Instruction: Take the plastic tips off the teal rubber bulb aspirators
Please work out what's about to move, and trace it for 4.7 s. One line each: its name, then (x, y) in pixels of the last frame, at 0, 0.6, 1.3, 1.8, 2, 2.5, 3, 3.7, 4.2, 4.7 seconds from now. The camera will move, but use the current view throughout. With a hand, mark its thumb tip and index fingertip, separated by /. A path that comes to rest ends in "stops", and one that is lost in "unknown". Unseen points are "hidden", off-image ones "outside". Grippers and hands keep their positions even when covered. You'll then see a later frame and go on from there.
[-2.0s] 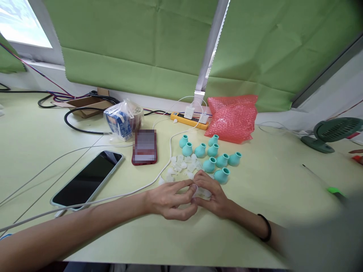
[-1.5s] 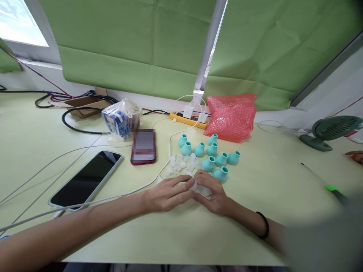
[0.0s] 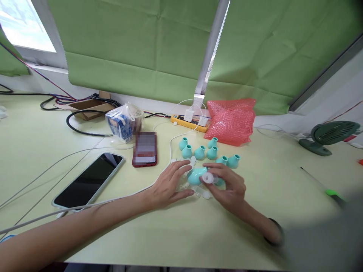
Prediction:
teal rubber bulb: (197, 176) (180, 188) (186, 201) (188, 204) (188, 207) (185, 210) (175, 200) (174, 201) (176, 203) (176, 205)
clear plastic connector: (208, 178) (204, 195) (198, 202) (205, 207) (205, 209) (201, 212) (190, 197) (192, 201) (188, 201) (188, 201)
white plastic tip: hidden hidden hidden hidden hidden hidden (209, 191) (201, 199) (197, 198) (195, 199)
left hand: (193, 193)/(194, 171) (187, 197)/(192, 184) (194, 203)/(195, 194) (194, 205)/(199, 198) (195, 207)/(199, 201) (195, 214)/(200, 203) (190, 204)/(190, 193) (188, 200)/(188, 206) (192, 207)/(194, 199) (191, 207)/(193, 201)
right hand: (206, 179)/(206, 175) (197, 196)/(202, 202) (201, 201)/(206, 206) (198, 221)/(215, 219) (198, 224)/(217, 217) (203, 196)/(217, 210) (208, 194)/(210, 191) (202, 206)/(199, 198) (200, 205)/(195, 199) (197, 204)/(193, 200)

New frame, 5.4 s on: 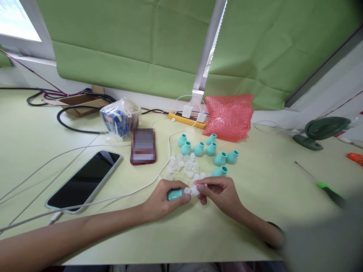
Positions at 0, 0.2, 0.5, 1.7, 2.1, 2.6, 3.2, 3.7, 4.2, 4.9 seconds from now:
teal rubber bulb: (175, 195) (208, 182) (209, 135) (196, 137) stops
clear plastic connector: (188, 192) (221, 172) (214, 125) (199, 130) stops
white plastic tip: (195, 190) (228, 165) (218, 121) (201, 126) stops
clear plastic connector: hidden hidden (198, 190) hidden (196, 186) (191, 189) (190, 190) (192, 190) (193, 190) (195, 191)
left hand: (191, 196)/(191, 198) (186, 191)/(190, 188) (182, 195)/(189, 196) (178, 192)/(185, 189) (179, 192)/(191, 180) (183, 190)/(188, 186) (184, 192)/(185, 190) (182, 195)/(186, 196) (184, 215)/(196, 210) (179, 197)/(196, 187)
right hand: (197, 187)/(194, 187) (228, 156)/(226, 160) (220, 114)/(219, 120) (191, 183)/(187, 175) (196, 189)/(191, 184) (191, 193)/(188, 184) (188, 197)/(192, 189) (190, 193)/(193, 187) (190, 200)/(195, 186) (193, 194)/(197, 185)

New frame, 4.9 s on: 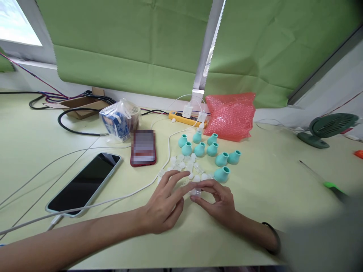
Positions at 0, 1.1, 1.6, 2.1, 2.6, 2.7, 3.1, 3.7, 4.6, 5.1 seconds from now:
teal rubber bulb: (221, 175) (221, 175) (221, 175) (216, 186) (201, 198) (201, 195) (204, 194) (206, 198) (206, 203) (208, 203)
clear plastic connector: (196, 193) (188, 205) (185, 192) (185, 191) (184, 190) (184, 190) (184, 189) (189, 192) (193, 205) (196, 196)
left hand: (179, 199)/(196, 189) (196, 212)/(187, 212) (190, 198)/(190, 186) (183, 194)/(192, 192) (189, 199)/(180, 198) (189, 201)/(179, 201) (184, 194)/(190, 183) (193, 197)/(191, 191) (189, 212)/(195, 208) (176, 175)/(176, 168)
right hand: (193, 196)/(197, 187) (194, 214)/(192, 215) (223, 174)/(229, 167) (212, 190)/(210, 184) (195, 202)/(208, 197) (194, 199)/(207, 194) (193, 197)/(195, 191) (199, 198)/(199, 197) (199, 220)/(198, 211) (197, 206)/(194, 206)

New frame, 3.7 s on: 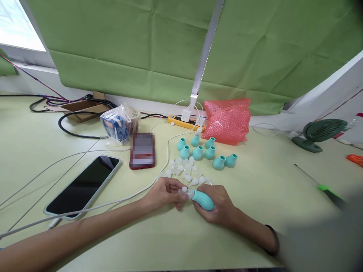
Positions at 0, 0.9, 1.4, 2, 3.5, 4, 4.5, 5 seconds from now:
teal rubber bulb: (203, 200) (204, 205) (205, 205) (205, 196) (204, 201) (206, 198) (216, 168) (212, 167)
clear plastic connector: (187, 194) (191, 207) (194, 199) (193, 188) (191, 198) (192, 193) (222, 160) (217, 161)
white plastic tip: hidden hidden (169, 176) (179, 178) (185, 193) (185, 188) (227, 154) (221, 157)
left hand: (191, 199)/(189, 193) (187, 213)/(193, 210) (174, 177)/(174, 171) (176, 178)/(183, 176) (184, 197)/(188, 196) (184, 193)/(189, 186) (165, 187)/(162, 182) (171, 181)/(178, 178)
right hand: (197, 201)/(197, 199) (196, 222)/(196, 213) (194, 208)/(192, 208) (195, 196)/(192, 189) (192, 205)/(193, 207) (194, 201)/(190, 197) (219, 166)/(221, 161) (215, 163)/(223, 151)

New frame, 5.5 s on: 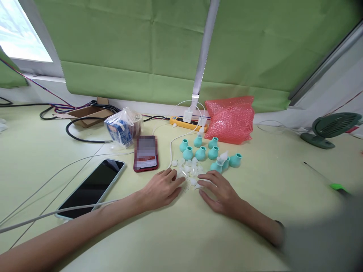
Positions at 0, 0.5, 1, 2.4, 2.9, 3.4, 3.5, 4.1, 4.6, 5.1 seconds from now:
left hand: (181, 189)/(185, 181) (186, 193)/(184, 193) (183, 192)/(186, 194) (188, 197)/(192, 195) (189, 198)/(193, 197) (185, 201)/(192, 197) (185, 202)/(192, 198) (181, 201)/(200, 190) (192, 200)/(196, 185) (194, 203)/(191, 210)
right hand: (204, 190)/(199, 185) (202, 187)/(198, 181) (197, 190)/(190, 175) (190, 201)/(187, 194) (189, 203)/(189, 200) (189, 203)/(188, 198) (189, 203)/(188, 198) (192, 198)/(189, 193) (195, 204)/(189, 197) (205, 197)/(202, 185)

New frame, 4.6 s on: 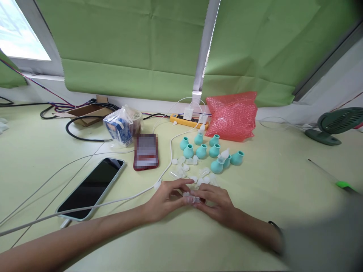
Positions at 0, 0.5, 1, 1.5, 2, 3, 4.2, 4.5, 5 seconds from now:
teal rubber bulb: (237, 158) (237, 158) (236, 158) (258, 160) (204, 195) (203, 197) (205, 201) (204, 210) (209, 197)
clear plastic connector: (191, 199) (189, 199) (186, 187) (179, 182) (183, 184) (186, 190) (189, 207) (186, 212) (190, 192)
left hand: (192, 199)/(196, 184) (194, 202)/(191, 208) (190, 194)/(192, 181) (183, 184)/(181, 182) (180, 190)/(174, 189) (188, 193)/(184, 185) (184, 214)/(188, 217) (176, 190)/(184, 184) (173, 189)/(177, 186)
right hand: (195, 203)/(189, 196) (205, 196)/(202, 184) (239, 160)/(237, 150) (253, 164)/(256, 157) (197, 198)/(196, 190) (201, 197)/(195, 191) (196, 215)/(194, 208) (193, 224)/(189, 212) (194, 200)/(196, 191)

